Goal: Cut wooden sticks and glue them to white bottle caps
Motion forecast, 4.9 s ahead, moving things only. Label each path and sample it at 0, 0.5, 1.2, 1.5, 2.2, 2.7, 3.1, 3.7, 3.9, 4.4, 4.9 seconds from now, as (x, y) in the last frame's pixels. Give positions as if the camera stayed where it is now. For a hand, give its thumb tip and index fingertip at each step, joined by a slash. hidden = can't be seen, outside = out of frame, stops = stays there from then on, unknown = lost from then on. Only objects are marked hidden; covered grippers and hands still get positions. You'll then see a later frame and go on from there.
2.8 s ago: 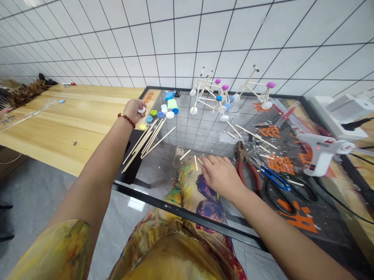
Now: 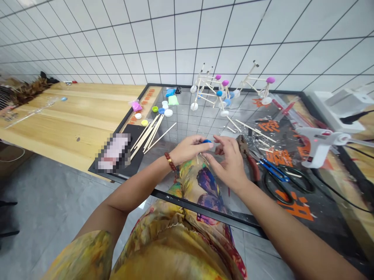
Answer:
white cap with green logo: hidden hidden (192, 118) (213, 144) (202, 151) (202, 152) (197, 156) (197, 152) (195, 146) (194, 138) (194, 138)
white bottle cap: (165, 103) (165, 103) (165, 103) (165, 103) hidden hidden hidden (195, 121) (192, 118) (188, 117) (191, 124)
light blue bottle cap: hidden hidden (177, 127) (195, 149) hidden hidden hidden hidden hidden (179, 114) (174, 117)
dark blue bottle cap: (207, 142) (174, 128) (146, 117) stops
short wooden stick: (198, 159) (198, 159) (198, 159) (198, 159) (197, 156) hidden hidden hidden hidden (192, 139) (192, 139)
left hand: (212, 143)/(210, 146) (152, 115)/(146, 113) (184, 119)/(183, 124) (212, 144)/(204, 146) (161, 104)/(159, 104) (162, 108)/(164, 105) (177, 98)/(174, 100) (202, 121)/(197, 123) (198, 118)/(196, 122) (184, 112)/(190, 118) (190, 119)/(191, 118)
right hand: (205, 152)/(209, 139) (200, 159)/(197, 158) (202, 154)/(203, 143) (208, 148)/(211, 138) (199, 155)/(199, 150) (198, 158)/(199, 151) (195, 162)/(196, 155) (197, 159)/(196, 152) (193, 152)/(196, 148) (190, 124)/(192, 119) (192, 125)/(190, 126)

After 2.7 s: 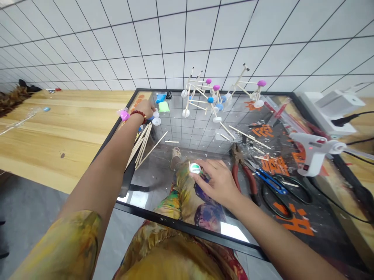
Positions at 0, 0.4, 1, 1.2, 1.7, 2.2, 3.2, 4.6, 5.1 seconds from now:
white cap with green logo: (195, 168) (190, 172) (191, 167) (189, 158) (187, 149) stops
white bottle cap: hidden hidden (187, 135) (184, 132) (180, 130) (184, 137) (196, 131) (191, 132) (190, 132)
white bottle cap: (127, 126) (127, 126) (127, 126) (127, 126) (127, 126) (127, 126) (127, 126) (171, 130) hidden
light blue bottle cap: hidden hidden hidden hidden (173, 137) (167, 141) (156, 148) stops
left hand: (154, 115)/(155, 113) (167, 108)/(164, 110) (194, 133)/(190, 133) (190, 129)/(188, 132) (176, 122)/(182, 127) (182, 129)/(183, 127) (128, 127)/(129, 121) (175, 132)/(176, 126) (130, 127)/(132, 125)
right hand: (192, 172)/(193, 165) (189, 177)/(190, 169) (191, 173)/(190, 165) (187, 164)/(190, 158) (182, 135)/(185, 128) (184, 136)/(183, 136) (201, 125)/(197, 135) (184, 134)/(189, 129) (183, 132)/(187, 129)

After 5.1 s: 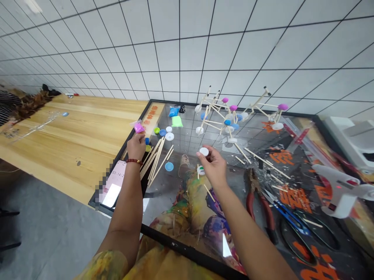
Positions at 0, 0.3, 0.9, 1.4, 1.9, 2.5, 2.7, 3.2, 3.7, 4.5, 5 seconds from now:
white bottle cap: (204, 152) (203, 151) (203, 151) (202, 151) (201, 153) (200, 155) (198, 156) (209, 173) (209, 175) (212, 179) (213, 179)
white bottle cap: (169, 129) (169, 129) (169, 129) (166, 123) (196, 151) (194, 154) (194, 156) (205, 172) (204, 176) (207, 178) (209, 177)
left hand: (143, 139)/(144, 136) (145, 133)/(147, 130) (157, 135)/(164, 129) (168, 125)/(171, 121) (195, 149)/(197, 147) (196, 158)/(195, 150) (200, 163)/(196, 151) (211, 183)/(209, 167) (207, 183)/(209, 168) (217, 191)/(212, 169) (211, 175)/(211, 173)
right hand: (197, 152)/(201, 147) (197, 152)/(200, 147) (196, 152)/(199, 148) (197, 151)/(199, 148) (196, 155)/(198, 146) (191, 161)/(192, 147) (198, 161)/(197, 151) (208, 179)/(207, 169) (207, 181)/(206, 170) (208, 182)/(210, 168) (206, 182)/(207, 171)

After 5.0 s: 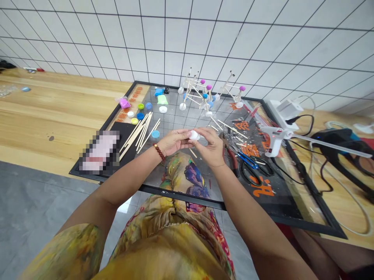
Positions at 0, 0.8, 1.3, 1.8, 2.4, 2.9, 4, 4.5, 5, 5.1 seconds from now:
white hot glue gun: (275, 138) (275, 138) (275, 138) (275, 138) (275, 138) (275, 138) (275, 138) (278, 135) (292, 121) (295, 118)
white bottle cap: (196, 136) (193, 136) (200, 135) (197, 136) (196, 133) (194, 138) (180, 154) stops
white bottle cap: (192, 135) (190, 134) (196, 133) (195, 136) (194, 135) (189, 136) (176, 126) (178, 124) stops
left hand: (194, 132)/(194, 133) (191, 130)/(193, 133) (196, 131)/(193, 132) (197, 131)/(194, 136) (191, 130)/(190, 129) (193, 135)/(189, 131) (182, 127)/(177, 122) (183, 129)/(180, 120) stops

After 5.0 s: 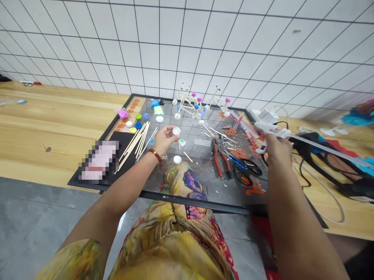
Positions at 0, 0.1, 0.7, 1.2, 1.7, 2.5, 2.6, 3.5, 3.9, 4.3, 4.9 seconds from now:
white hot glue gun: (270, 127) (271, 124) (207, 138) (207, 139) (206, 141) stops
white bottle cap: (176, 131) (175, 130) (174, 130) (182, 134) stops
left hand: (182, 137)/(176, 129) (181, 136)/(175, 129) (177, 134)/(175, 126) (185, 139)/(181, 130) (185, 138)/(184, 132) (183, 139)/(180, 128) (183, 139)/(180, 128) (183, 139)/(180, 128) (183, 139)/(179, 126) stops

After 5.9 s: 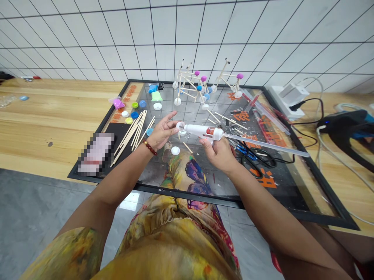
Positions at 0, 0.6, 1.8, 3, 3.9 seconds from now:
left hand: (180, 130)/(177, 111) (179, 130)/(177, 111) (181, 131)/(173, 106) (180, 130)/(170, 106) (180, 130)/(169, 104)

